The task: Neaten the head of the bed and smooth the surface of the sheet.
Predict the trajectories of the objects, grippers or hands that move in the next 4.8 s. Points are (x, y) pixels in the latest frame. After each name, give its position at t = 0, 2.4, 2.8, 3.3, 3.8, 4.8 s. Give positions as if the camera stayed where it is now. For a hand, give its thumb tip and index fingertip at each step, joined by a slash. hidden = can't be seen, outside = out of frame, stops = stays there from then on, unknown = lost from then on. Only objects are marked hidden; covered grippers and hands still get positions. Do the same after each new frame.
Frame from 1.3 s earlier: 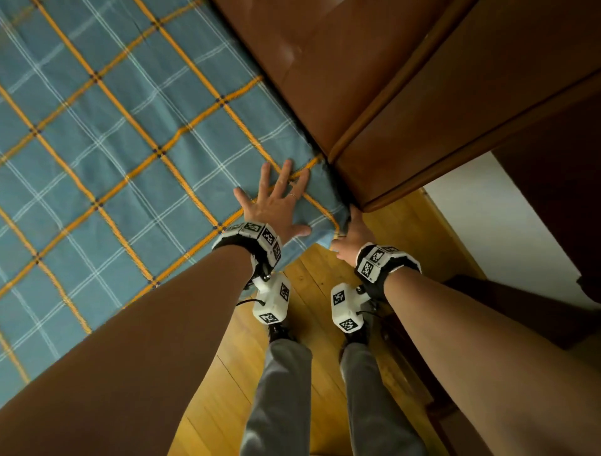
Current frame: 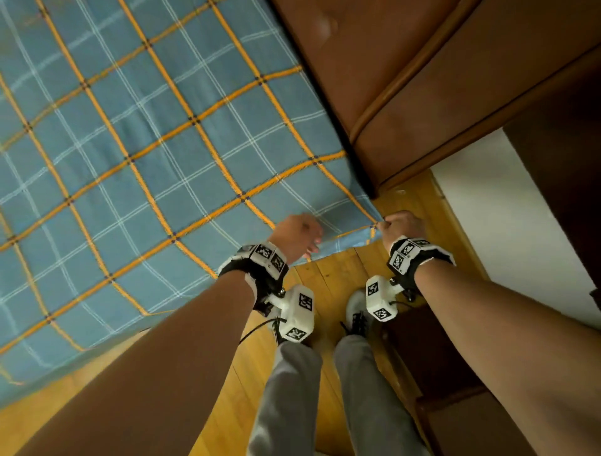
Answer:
blue plaid bed sheet: (160, 165) hidden hidden (236, 201) (243, 202) (262, 212)

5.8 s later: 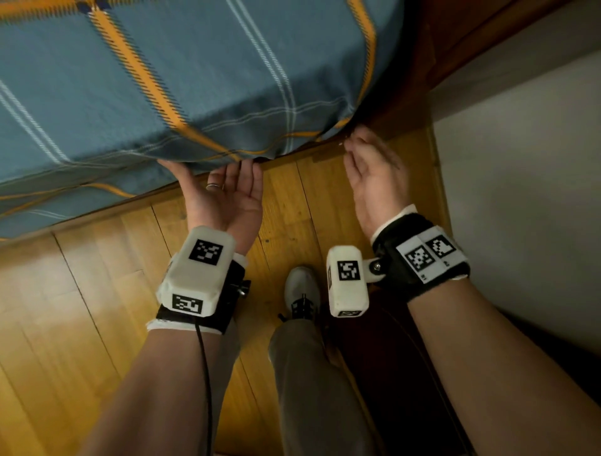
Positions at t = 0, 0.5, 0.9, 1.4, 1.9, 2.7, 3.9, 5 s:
blue plaid bed sheet: (188, 89) (173, 97) (164, 95) (145, 92) outside stops
left hand: (169, 156)/(228, 155) (172, 156)/(228, 159) (171, 157)/(221, 170) (174, 160)/(235, 165) (153, 216)/(198, 229) unknown
right hand: (354, 149)/(358, 132) (332, 128)/(311, 129) (329, 152)/(315, 151) (314, 135)/(296, 133) (325, 191)/(318, 193) unknown

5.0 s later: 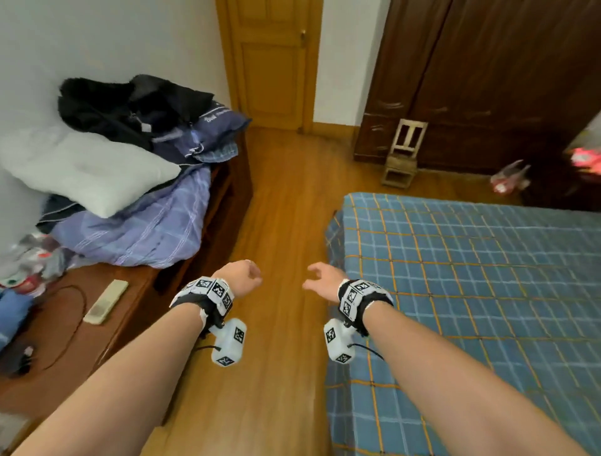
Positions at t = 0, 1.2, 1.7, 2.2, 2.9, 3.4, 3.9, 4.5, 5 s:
blue plaid bed sheet: (479, 291) (479, 291) (479, 291) (479, 291) (479, 291) (479, 291) outside outside outside
left hand: (262, 279)/(259, 275) (382, 109)/(385, 111) (434, 92)/(436, 94) (495, 94)/(497, 97) outside outside outside outside outside
right hand: (301, 286)/(307, 269) (391, 125)/(401, 132) (434, 109)/(441, 116) (496, 104)/(504, 112) outside outside outside outside outside

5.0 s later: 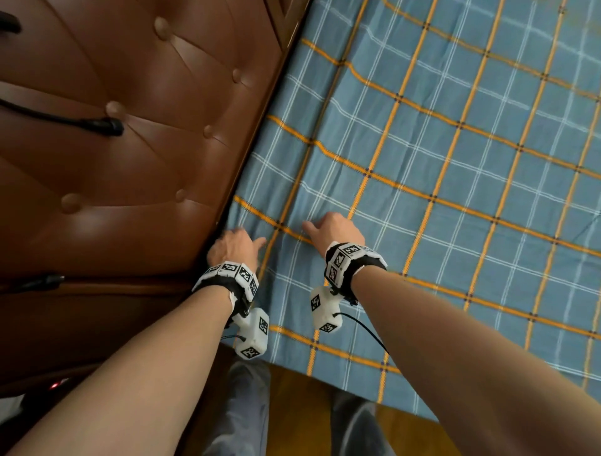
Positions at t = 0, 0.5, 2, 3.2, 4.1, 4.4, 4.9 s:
blue plaid bed sheet: (432, 188) (418, 179) (364, 193) (365, 207) (357, 206) (375, 194) (410, 193)
left hand: (262, 237)/(240, 240) (240, 234)/(234, 238) (216, 293)/(212, 291) (191, 321)/(203, 326) (205, 318)/(211, 335) (222, 289)/(219, 274) (223, 281)/(214, 259)
right hand: (306, 222)/(321, 239) (268, 210)/(278, 207) (229, 218)/(240, 216) (219, 252)/(218, 227) (232, 231)/(241, 242) (230, 226)/(235, 228) (293, 227)/(311, 232)

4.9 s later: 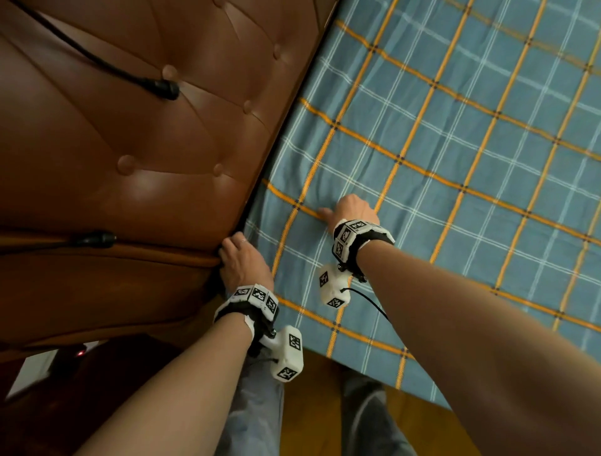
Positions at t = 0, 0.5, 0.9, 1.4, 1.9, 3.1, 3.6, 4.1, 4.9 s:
blue plaid bed sheet: (446, 179) (450, 178) (451, 177) (400, 169) (399, 170) (492, 241) outside outside outside
left hand: (250, 259)/(242, 237) (242, 252)/(237, 240) (248, 237)/(249, 227) (253, 276)/(243, 246) (267, 279)/(237, 248) (382, 241)/(346, 210) outside/(596, 253) outside outside
right hand: (321, 209)/(339, 216) (330, 210)/(338, 217) (322, 206)/(324, 207) (261, 194)/(273, 198) (257, 202)/(257, 203) (477, 271)/(509, 260) outside outside outside

